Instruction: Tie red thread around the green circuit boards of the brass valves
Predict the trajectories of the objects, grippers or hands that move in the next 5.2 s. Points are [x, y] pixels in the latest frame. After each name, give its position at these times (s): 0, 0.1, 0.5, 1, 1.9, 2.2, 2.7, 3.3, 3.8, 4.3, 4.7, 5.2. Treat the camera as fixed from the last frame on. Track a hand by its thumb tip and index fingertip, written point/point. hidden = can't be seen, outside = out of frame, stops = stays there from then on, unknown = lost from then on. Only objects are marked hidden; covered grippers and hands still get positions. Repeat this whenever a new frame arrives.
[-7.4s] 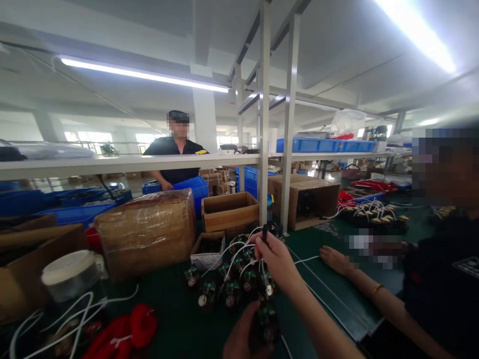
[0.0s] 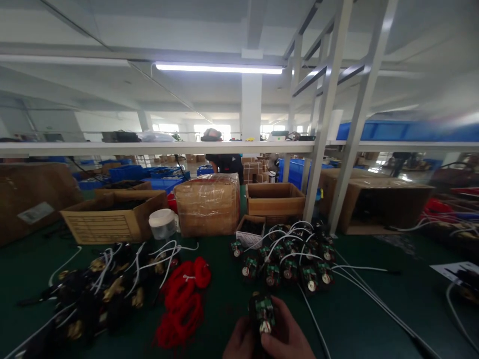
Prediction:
black valve with green circuit board and white cable: [263, 313] [261, 312] [245, 311] [247, 321] [251, 321] [247, 320] stops
strand of red thread: hidden hidden hidden hidden hidden hidden hidden [176, 271] [172, 264] [162, 253] [170, 264] [178, 285]
right hand: [269, 337]/[264, 297] [261, 330]/[261, 298] [250, 342]/[251, 301] [288, 327]/[285, 336] [283, 324]/[273, 317] [280, 333]/[272, 321] unknown

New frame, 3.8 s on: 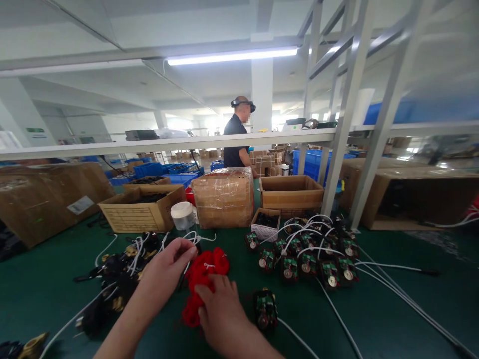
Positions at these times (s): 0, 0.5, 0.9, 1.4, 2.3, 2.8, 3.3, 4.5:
strand of red thread: [195, 253] [185, 243] [193, 253] [201, 273] [218, 267] [247, 313] outside outside
left hand: [197, 248]/[193, 255] [187, 238]/[184, 244] [193, 241]/[191, 247] [206, 251]/[204, 257] [215, 265]/[215, 273] [249, 314]/[241, 321] outside outside
right hand: [204, 315]/[195, 293] [208, 330]/[205, 318] [222, 320]/[210, 317] [203, 294]/[196, 289] [234, 287]/[225, 267] [247, 324]/[246, 323] outside outside

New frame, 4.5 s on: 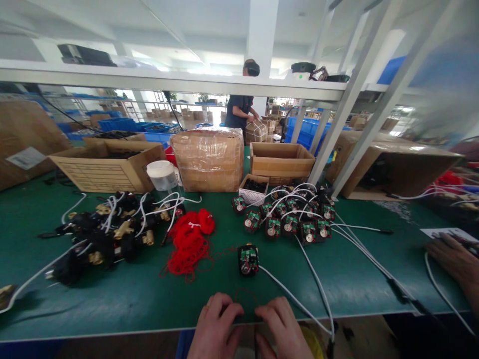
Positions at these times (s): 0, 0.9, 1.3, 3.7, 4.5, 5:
strand of red thread: [249, 312] [245, 315] [245, 321] [249, 319] [249, 260] [246, 257]
left hand: [226, 329]/[241, 319] [225, 327]/[232, 312] [229, 329]/[234, 330] [236, 313]/[240, 321] [240, 262]/[243, 264] [237, 258]/[241, 262]
right hand: [268, 330]/[254, 316] [263, 328]/[255, 325] [264, 328]/[254, 333] [261, 322]/[258, 329] [258, 260]/[260, 263] [255, 257]/[257, 261]

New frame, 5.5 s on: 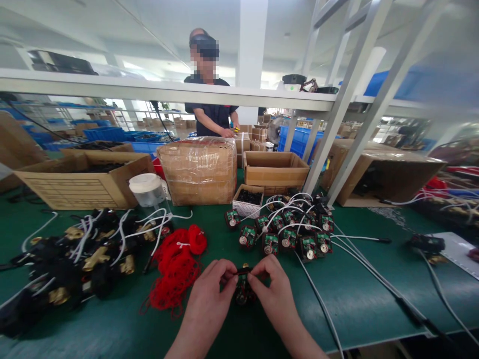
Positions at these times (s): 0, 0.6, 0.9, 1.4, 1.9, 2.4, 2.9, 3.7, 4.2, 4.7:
strand of red thread: [243, 276] [242, 276] [243, 275] [243, 273] [243, 272] [244, 271] [243, 273] [244, 288] [245, 293] [245, 295]
left hand: [232, 278]/[237, 277] [231, 279]/[235, 280] [236, 277]/[236, 278] [237, 275]/[236, 277] [237, 275]/[236, 276] [236, 273]/[235, 276] [235, 276]/[236, 276] [231, 289]/[237, 274] [232, 299]/[236, 275] [236, 306]/[238, 275]
right hand: [254, 276]/[254, 281] [255, 275]/[254, 280] [254, 276]/[255, 275] [253, 275]/[252, 269] [251, 270]/[250, 274] [250, 268]/[250, 272] [250, 273]/[250, 272] [259, 291]/[249, 270] [260, 302]/[250, 271] [259, 305]/[250, 270]

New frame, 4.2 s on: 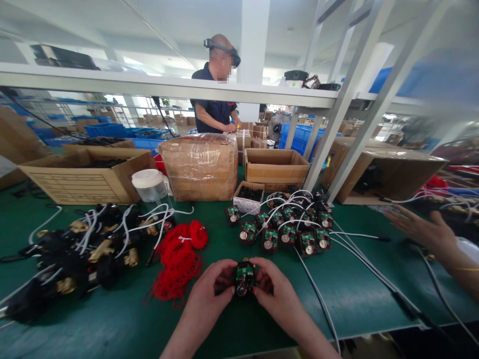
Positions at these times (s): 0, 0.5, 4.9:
strand of red thread: [245, 285] [245, 287] [263, 273]
left hand: [232, 290]/[236, 268] [236, 296]/[239, 268] [244, 295]/[237, 271]
right hand: [259, 294]/[250, 264] [259, 296]/[250, 263] [273, 271]/[270, 265]

